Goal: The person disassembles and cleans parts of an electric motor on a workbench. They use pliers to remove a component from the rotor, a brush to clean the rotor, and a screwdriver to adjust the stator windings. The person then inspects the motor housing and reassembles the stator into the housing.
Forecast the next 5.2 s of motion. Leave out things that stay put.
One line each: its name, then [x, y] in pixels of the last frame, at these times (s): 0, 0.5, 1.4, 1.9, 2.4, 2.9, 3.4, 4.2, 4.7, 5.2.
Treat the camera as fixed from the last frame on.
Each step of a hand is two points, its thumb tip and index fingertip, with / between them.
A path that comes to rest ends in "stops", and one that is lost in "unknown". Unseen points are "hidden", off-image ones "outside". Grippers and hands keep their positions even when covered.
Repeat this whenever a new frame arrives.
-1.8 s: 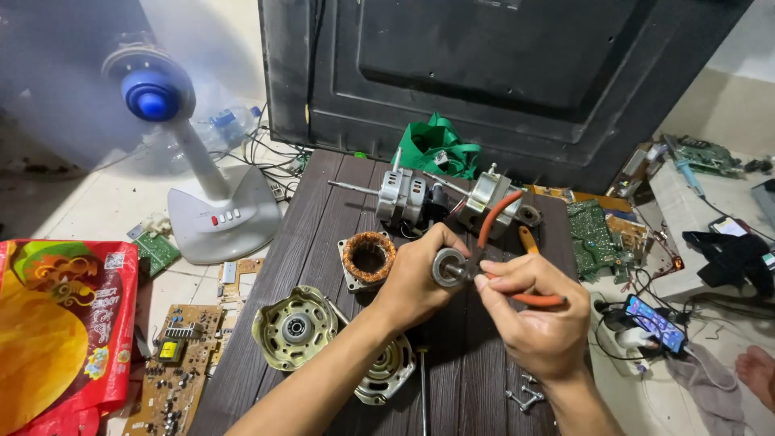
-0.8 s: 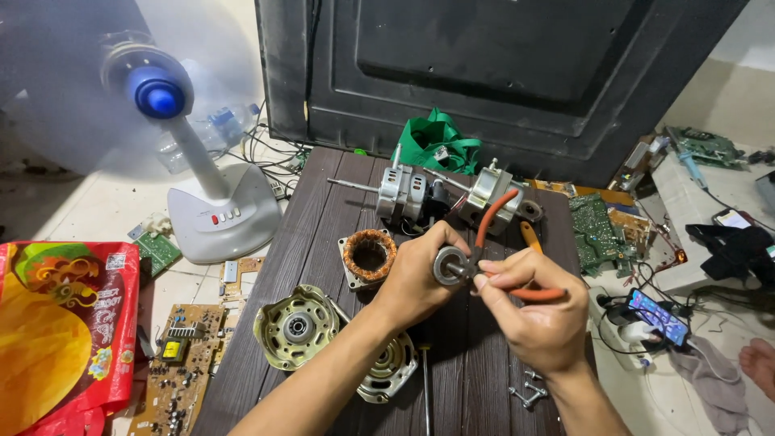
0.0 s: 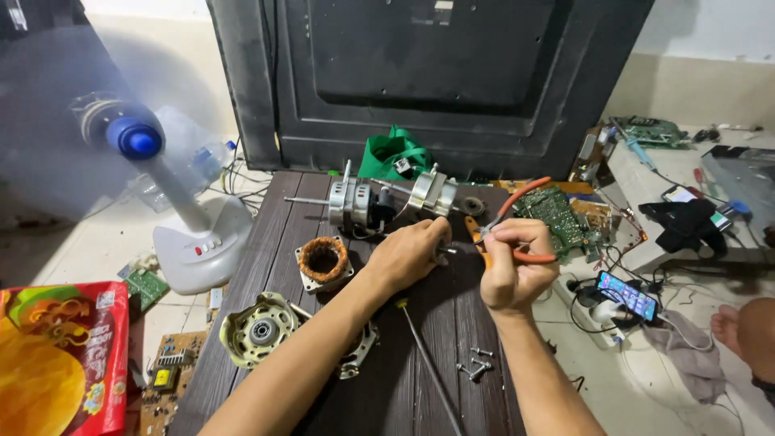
orange-handled pliers: [504, 229] [457, 217] [434, 230] [450, 227] [427, 245] stops
metal rotor with shaft: [441, 249] [393, 235] [393, 247] stops
left hand: [434, 264]/[444, 237] [433, 251]/[413, 228] [415, 254]/[411, 240] [417, 252]/[409, 239] [413, 254]/[410, 243] [414, 256]/[411, 242] [412, 246]/[404, 238] [417, 245]/[402, 239] [421, 251]/[404, 238] [420, 249]/[403, 233]
right hand: [493, 233]/[499, 242] [455, 235]/[451, 226] [416, 239]/[439, 243] [431, 237]/[441, 205] [415, 254]/[417, 244] [409, 253]/[412, 245] [409, 256]/[413, 245] [405, 262]/[411, 244] [406, 261]/[411, 243] [414, 251]/[416, 238]

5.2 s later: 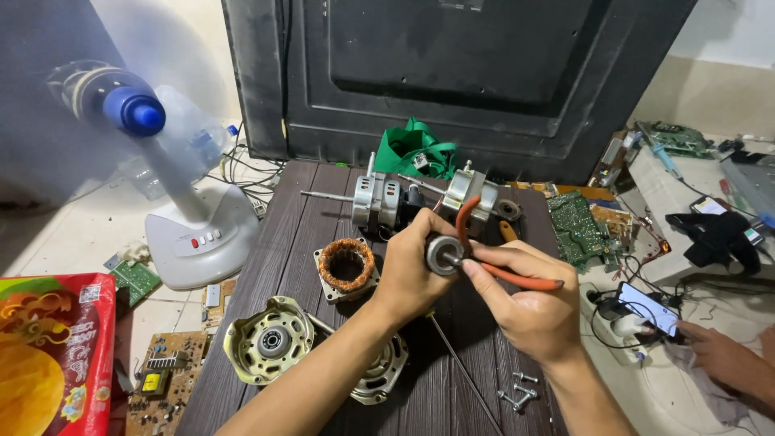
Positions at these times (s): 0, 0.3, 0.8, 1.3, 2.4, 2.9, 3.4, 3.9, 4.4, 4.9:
left hand: [470, 260]/[451, 241] [466, 261]/[455, 254] [463, 260]/[458, 248] [467, 258]/[456, 246] [466, 266]/[455, 238] [466, 268]/[458, 240] [471, 270]/[465, 235] [461, 272]/[465, 241] [465, 266]/[453, 210] [468, 269]/[465, 242]

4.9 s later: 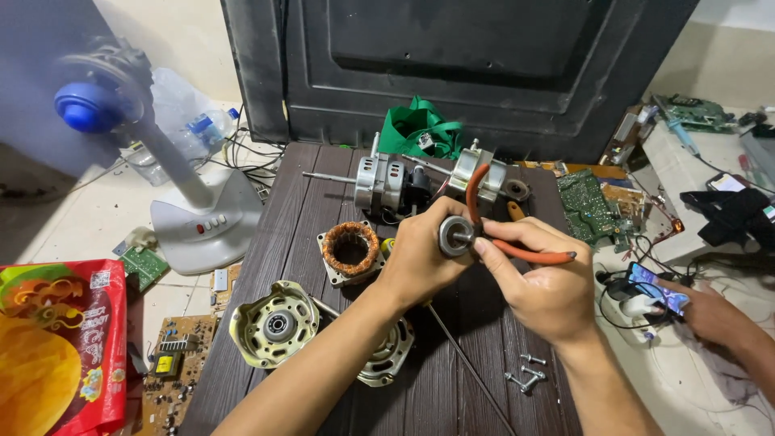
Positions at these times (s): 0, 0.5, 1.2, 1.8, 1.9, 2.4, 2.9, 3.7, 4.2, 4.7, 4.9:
right hand: [479, 236]/[480, 227] [479, 240]/[483, 229] [476, 242]/[482, 226] [470, 249]/[473, 234] [476, 241]/[480, 228] [470, 241]/[474, 229] [478, 236]/[483, 226] [472, 249]/[472, 237] [470, 240]/[468, 226] [474, 252]/[472, 237] [473, 254]/[471, 241]

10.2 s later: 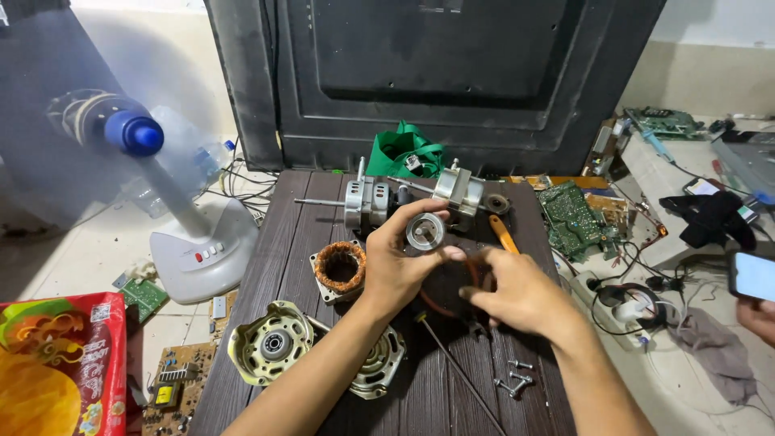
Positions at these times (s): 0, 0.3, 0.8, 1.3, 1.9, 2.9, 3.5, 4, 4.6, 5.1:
metal rotor with shaft: [425, 231] [436, 240] [443, 249] [443, 244] [444, 249] [447, 253] [450, 253] [447, 226] [439, 282] [491, 249]
orange-handled paintbrush: [504, 236] [504, 236] [504, 236] [504, 236] [532, 307] [521, 294] [606, 299] [536, 298] [520, 303] [520, 303]
left hand: [470, 255]/[444, 203] [476, 260]/[455, 207] [455, 259]/[463, 218] [465, 263]/[460, 220] [476, 272]/[454, 233] [473, 276]/[457, 238] [481, 268]/[457, 232] [482, 271]/[466, 194] [470, 309]/[429, 278] [498, 269]/[476, 240]
right hand: [464, 296]/[465, 282] [461, 250]/[468, 230] [446, 247]/[448, 242] [497, 224]/[502, 217] [526, 333]/[544, 326] [494, 291]/[486, 285] [588, 284]/[579, 274] [522, 293]/[532, 269] [549, 301]/[556, 284] [624, 418]/[618, 392]

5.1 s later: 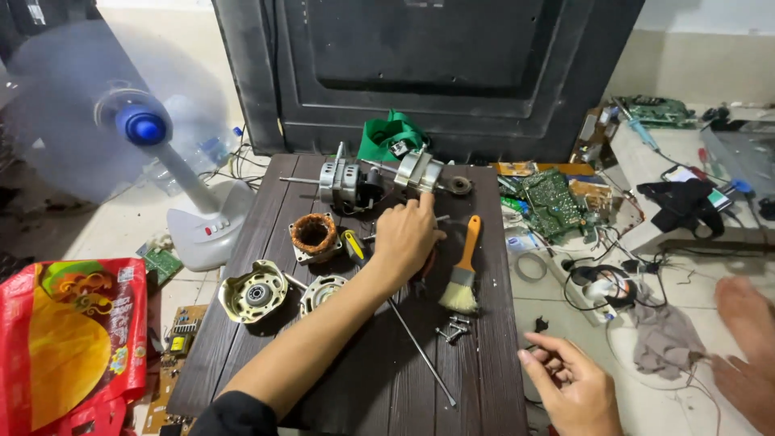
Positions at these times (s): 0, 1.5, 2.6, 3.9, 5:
metal rotor with shaft: [438, 220] [421, 224] stops
long screwdriver with yellow and black handle: [402, 320] [414, 323] [435, 397] [497, 372] [498, 375]
stator with copper windings: [315, 236] [336, 300] [371, 370] [362, 383] [361, 388]
left hand: [444, 238]/[424, 212] [314, 313]/[330, 261] [331, 335]/[383, 318] [332, 322]/[387, 338] [335, 325]/[385, 351]
right hand: [526, 357]/[526, 339] [437, 391]/[441, 391] [385, 377]/[393, 384] [393, 363]/[407, 367] [398, 371]/[415, 373]

